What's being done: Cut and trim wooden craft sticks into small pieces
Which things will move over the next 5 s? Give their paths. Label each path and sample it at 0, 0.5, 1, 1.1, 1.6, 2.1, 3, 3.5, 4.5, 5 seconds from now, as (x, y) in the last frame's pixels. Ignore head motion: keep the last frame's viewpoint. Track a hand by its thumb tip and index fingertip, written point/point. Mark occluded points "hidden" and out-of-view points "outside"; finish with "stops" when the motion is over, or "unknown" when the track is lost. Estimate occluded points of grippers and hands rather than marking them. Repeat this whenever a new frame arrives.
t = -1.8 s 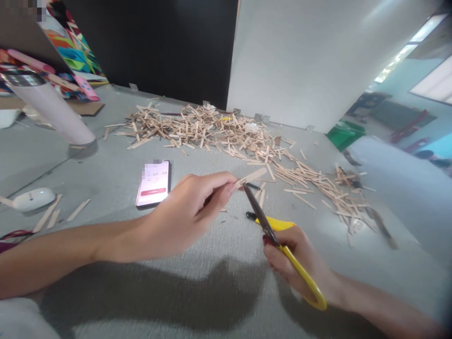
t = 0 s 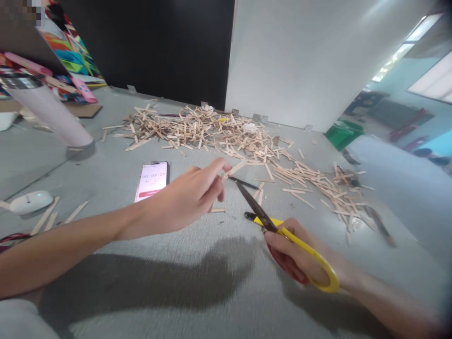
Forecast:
scissors with yellow and red handles: (275, 230) (272, 234) (272, 232) (272, 232) (275, 239) (274, 240) (268, 243) (266, 251) (263, 248) (263, 248)
wooden craft stick: (234, 169) (234, 169) (235, 168) (236, 169) (239, 175) (239, 177) (235, 179) (237, 182) (223, 199) (224, 200)
left hand: (222, 180)/(228, 182) (232, 180)/(232, 189) (232, 180)/(233, 189) (233, 181)/(233, 190) (232, 189)/(240, 186) (230, 198)/(236, 192) (225, 207)/(229, 199) (228, 206)/(234, 198) (239, 182)/(234, 203) (237, 186)/(229, 207)
right hand: (259, 232)/(285, 266) (261, 242)/(278, 265) (262, 238)/(274, 262) (264, 236)/(274, 262) (265, 239)/(278, 272) (268, 236)/(287, 295) (260, 242)/(279, 289) (258, 247)/(274, 298) (243, 254)/(282, 291) (245, 247)/(285, 297)

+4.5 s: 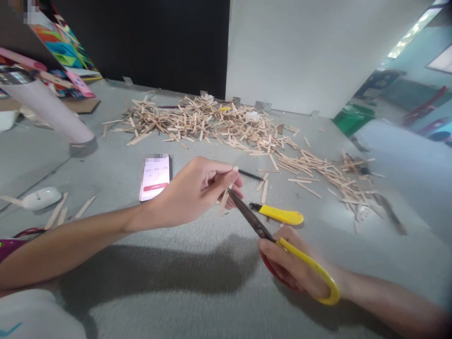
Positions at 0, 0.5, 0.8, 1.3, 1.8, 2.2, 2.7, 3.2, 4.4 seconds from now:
scissors with yellow and red handles: (270, 239) (270, 238) (269, 236) (270, 233) (268, 239) (269, 237) (269, 237) (267, 237) (271, 229)
wooden craft stick: (227, 191) (228, 192) (230, 192) (226, 180) (229, 188) (230, 188) (230, 190) (229, 190) (235, 176)
left hand: (243, 173)/(238, 195) (241, 177)/(234, 199) (237, 181)/(235, 199) (242, 157)/(240, 176) (245, 167)/(244, 186) (247, 168)/(245, 188) (250, 174)/(246, 188) (248, 174)/(246, 189) (238, 189)/(241, 184)
right hand: (250, 245)/(289, 280) (252, 239)/(292, 286) (252, 235)/(291, 283) (267, 232)/(277, 278) (263, 236)/(273, 279) (261, 233)/(273, 276) (258, 232)/(284, 282) (251, 234)/(278, 275) (257, 226)/(291, 278)

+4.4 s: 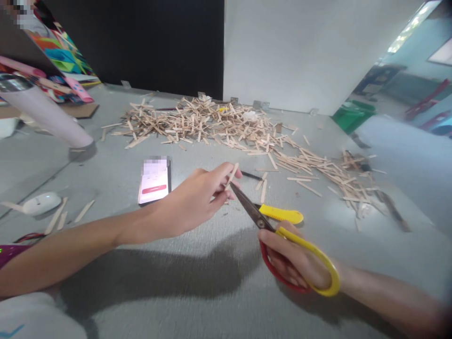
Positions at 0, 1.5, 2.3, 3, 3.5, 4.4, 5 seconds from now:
scissors with yellow and red handles: (269, 229) (270, 233) (272, 231) (273, 228) (271, 228) (272, 231) (277, 234)
left hand: (235, 190)/(238, 184) (239, 197)/(248, 179) (241, 193)/(244, 185) (239, 190)/(246, 181) (240, 193)/(245, 184) (244, 194)/(247, 189) (231, 199)/(242, 192)
right hand: (254, 227)/(290, 279) (252, 231)/(277, 268) (251, 232)/(290, 275) (266, 220)/(286, 272) (265, 225)/(285, 275) (260, 228)/(285, 280) (267, 235)/(298, 282)

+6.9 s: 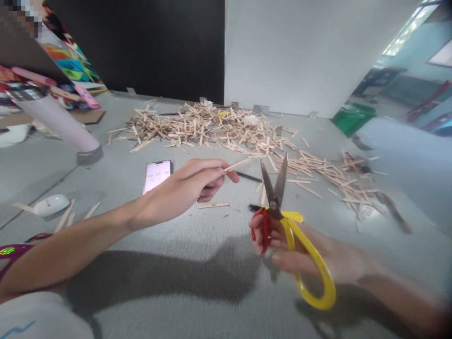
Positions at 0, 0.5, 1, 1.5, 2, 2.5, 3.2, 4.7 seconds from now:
scissors with yellow and red handles: (277, 216) (286, 226) (281, 235) (283, 232) (284, 230) (281, 231) (288, 224) (287, 234)
wooden craft stick: (236, 166) (234, 163) (238, 168) (243, 166) (242, 167) (239, 168) (224, 182) (223, 196)
left hand: (226, 168)/(237, 184) (236, 176)/(233, 175) (238, 182)/(236, 181) (236, 178)/(237, 174) (238, 180)/(235, 173) (239, 184)/(242, 174) (229, 188)/(240, 185) (218, 204)/(230, 211)
right hand: (271, 259)/(256, 240) (285, 225)/(274, 265) (275, 231)/(289, 284) (277, 230)/(290, 282) (277, 230)/(296, 283) (274, 230)/(292, 283) (284, 224)/(308, 267) (286, 234)/(310, 271)

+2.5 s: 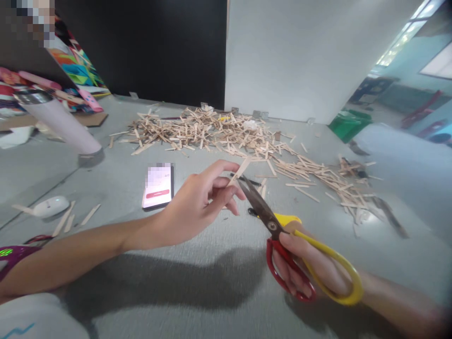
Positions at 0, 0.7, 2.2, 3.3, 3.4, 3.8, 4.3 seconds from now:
scissors with yellow and red handles: (279, 234) (286, 227) (285, 237) (277, 229) (276, 232) (270, 229) (268, 222)
wooden craft stick: (239, 172) (224, 186) (223, 199) (230, 193) (231, 194) (230, 193) (231, 177)
left hand: (239, 187)/(242, 178) (229, 191)/(240, 189) (218, 207)/(230, 214) (219, 193)/(235, 199) (219, 193)/(236, 199) (217, 190)/(230, 196) (219, 178)/(224, 187)
right hand: (272, 232)/(290, 285) (282, 226)/(306, 269) (284, 236)/(307, 274) (262, 238)/(300, 259) (260, 240)/(296, 257) (264, 233)/(281, 249) (257, 237)/(270, 228)

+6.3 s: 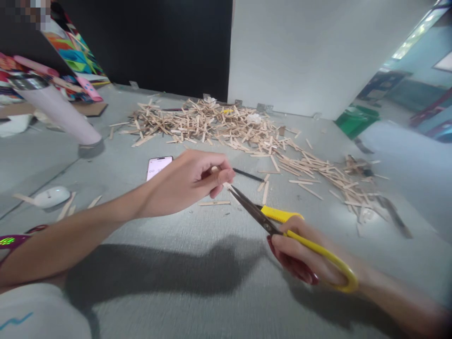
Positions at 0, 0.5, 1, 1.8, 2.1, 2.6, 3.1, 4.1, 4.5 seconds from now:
wooden craft stick: (224, 182) (223, 180) (230, 167) (235, 176) (235, 175) (235, 176) stops
left hand: (236, 172)/(224, 190) (236, 172)/(228, 184) (242, 172)/(235, 180) (239, 174)/(232, 195) (243, 168)/(241, 186) (243, 172)/(240, 188) (246, 176)/(242, 191) stops
right hand: (262, 240)/(287, 268) (256, 239)/(287, 264) (256, 233)/(286, 260) (266, 225)/(301, 271) (267, 227)/(295, 271) (253, 234)/(286, 264) (250, 239)/(279, 266) (248, 239)/(278, 271) (250, 242)/(278, 271)

